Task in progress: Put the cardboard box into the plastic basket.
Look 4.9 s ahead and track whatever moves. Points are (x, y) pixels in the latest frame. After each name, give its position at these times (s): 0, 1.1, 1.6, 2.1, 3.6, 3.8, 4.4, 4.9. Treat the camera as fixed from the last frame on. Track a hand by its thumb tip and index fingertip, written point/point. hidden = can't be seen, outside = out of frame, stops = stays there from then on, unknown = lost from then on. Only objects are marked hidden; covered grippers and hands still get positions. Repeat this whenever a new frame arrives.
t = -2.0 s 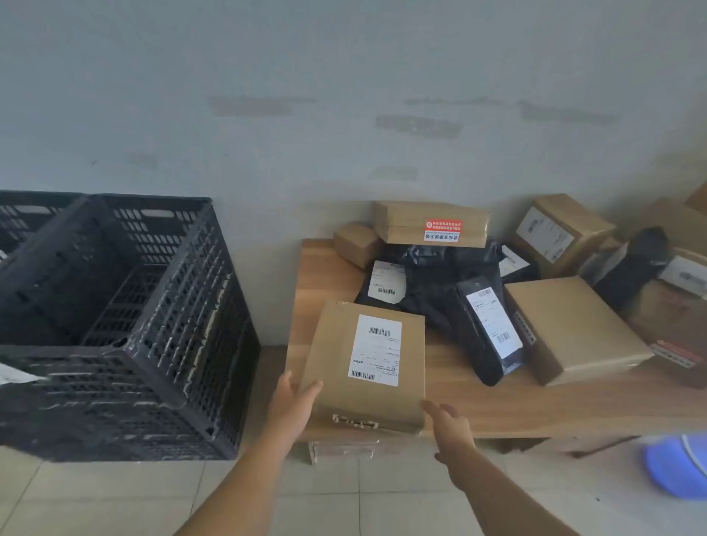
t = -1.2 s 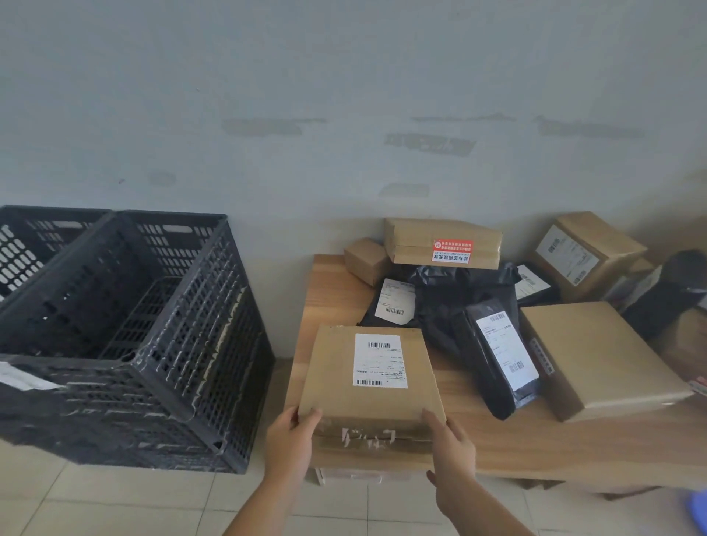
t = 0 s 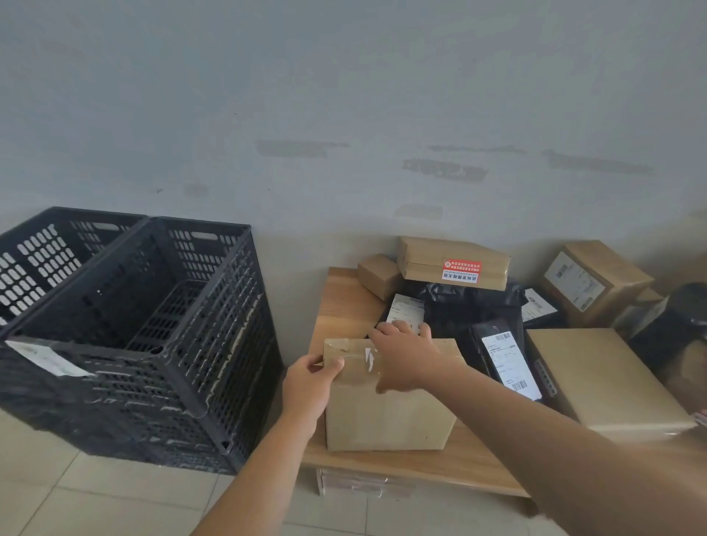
taped cardboard box with white label: (391, 396) (399, 339) (426, 308) (426, 256) (479, 364) (428, 375) outside outside
left hand: (339, 357)/(328, 356) (299, 334)/(331, 355) (350, 325)/(365, 323) (417, 319)/(387, 302) (389, 416)/(372, 352) (330, 444)/(312, 369) outside outside
right hand: (373, 389)/(370, 335) (494, 361)/(466, 300) (524, 299)/(522, 241) (486, 325)/(498, 297) (574, 426)/(553, 365) (529, 410)/(495, 362) outside/(126, 531) outside

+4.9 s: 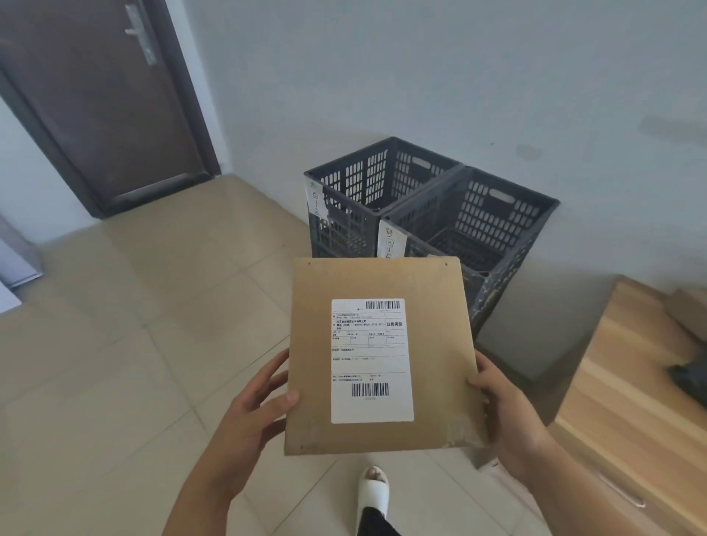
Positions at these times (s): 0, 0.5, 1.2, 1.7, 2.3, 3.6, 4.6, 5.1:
taped cardboard box with white label: (382, 354) (329, 222) (386, 150) (447, 169) (468, 229) (471, 245) (464, 238) (464, 238)
left hand: (300, 394)/(295, 349) (270, 245)/(261, 220) (358, 161)/(349, 146) (414, 163)/(418, 152) (438, 193)/(428, 180) (430, 202)/(426, 182) (427, 195)/(435, 192) (482, 242)/(489, 244)
right hand: (468, 381)/(449, 345) (388, 240)/(381, 219) (413, 186)/(422, 206) (438, 185)/(433, 204) (457, 233)/(454, 249) (452, 252)/(451, 261) (441, 235)/(442, 237) (498, 272)/(502, 269)

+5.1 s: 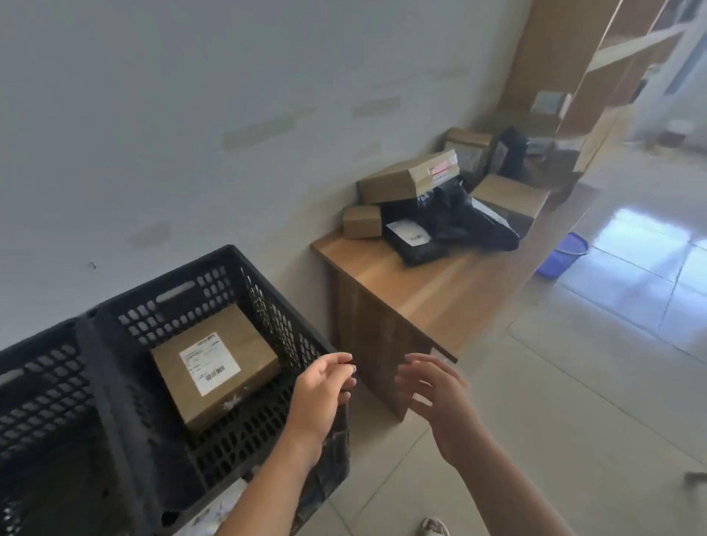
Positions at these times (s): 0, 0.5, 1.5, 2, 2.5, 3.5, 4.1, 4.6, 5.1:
cardboard box with red sticker: (409, 178) (409, 178) (409, 178) (414, 178) (431, 150) (440, 120) (463, 137) (479, 149) (485, 156)
left hand: (347, 367)/(355, 360) (458, 310)/(462, 306) (420, 191)/(410, 202) (416, 206)/(404, 167) (441, 167)/(424, 134) (500, 147)/(469, 163) (530, 154)/(441, 170) (527, 173)/(468, 167) (539, 186)/(468, 184)
right hand: (408, 368)/(402, 360) (540, 315)/(530, 309) (520, 215)/(513, 211) (484, 184)/(478, 184) (483, 175)/(479, 174) (509, 128)/(486, 137) (538, 132)/(528, 107) (559, 122)/(530, 103) (566, 124)/(543, 106)

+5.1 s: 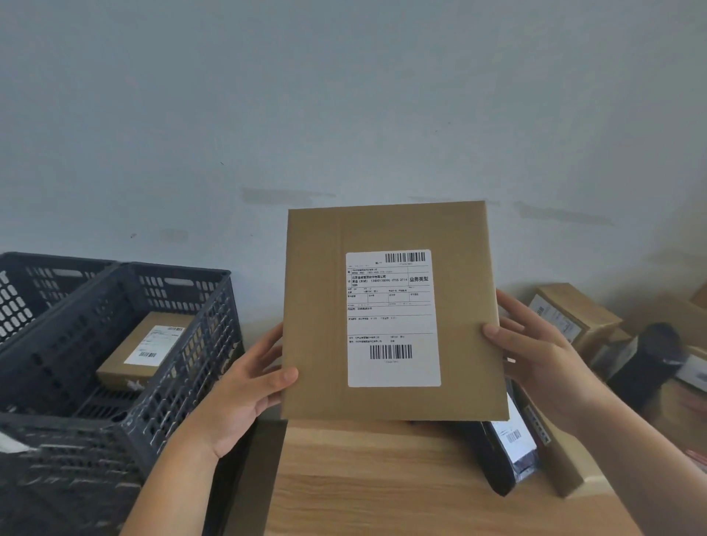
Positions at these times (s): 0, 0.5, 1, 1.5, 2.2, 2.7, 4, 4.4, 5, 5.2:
cardboard box with red sticker: (391, 312) (425, 323) (417, 335) (357, 443) outside outside outside outside outside (43, 296)
left hand: (303, 376)/(301, 324) (346, 376)/(331, 329) (358, 382)/(319, 351) outside/(240, 525) outside outside outside outside outside outside
right hand: (488, 330)/(475, 287) (516, 335)/(499, 300) (482, 335)/(468, 306) (407, 404)/(378, 378) (299, 493)/(267, 463) outside outside outside outside (29, 339)/(50, 345)

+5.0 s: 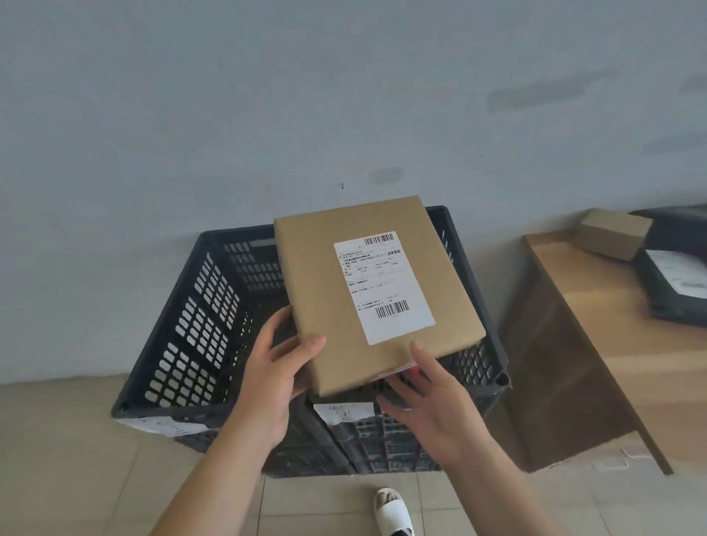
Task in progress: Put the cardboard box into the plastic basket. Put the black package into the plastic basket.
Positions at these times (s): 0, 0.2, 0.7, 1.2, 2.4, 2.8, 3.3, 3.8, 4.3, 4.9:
cardboard box with red sticker: (376, 293) (387, 270) (394, 296) (388, 282) stops
left hand: (325, 343)/(302, 309) (341, 303)/(321, 283) (333, 302)/(302, 290) (334, 309)/(303, 295) (334, 314)/(303, 292) (336, 296)/(333, 275) (446, 377)/(461, 377) (662, 441)/(688, 444) outside outside
right hand: (408, 350)/(396, 349) (407, 319)/(400, 320) (393, 326)/(398, 331) (386, 313)/(390, 316) (380, 298)/(389, 319) (404, 355)/(403, 354) (519, 428)/(521, 410) outside outside outside

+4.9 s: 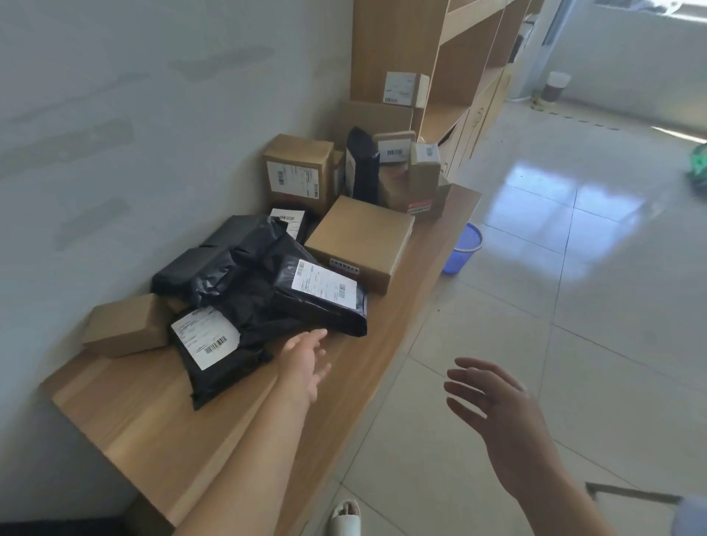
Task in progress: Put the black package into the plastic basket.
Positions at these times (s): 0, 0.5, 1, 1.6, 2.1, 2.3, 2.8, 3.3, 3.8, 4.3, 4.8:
black package with white label: (321, 294) (325, 290) (326, 286) (315, 282) (260, 348) (246, 364) (230, 408) (199, 422) (262, 452) outside outside
left hand: (326, 333)/(316, 333) (341, 297)/(317, 316) (337, 293)/(319, 302) (335, 302)/(290, 289) (272, 389)/(225, 363) (250, 414)/(211, 382) (230, 474)/(196, 440) (213, 485)/(176, 466) (296, 499)/(252, 520) outside outside
right hand: (465, 374)/(453, 364) (439, 279)/(430, 274) (413, 244)/(405, 242) (357, 261)/(316, 258) (305, 322)/(273, 318) (296, 336)/(263, 332) (282, 377)/(247, 371) (259, 381)/(215, 384) (295, 389)/(246, 413) (369, 516)/outside outside

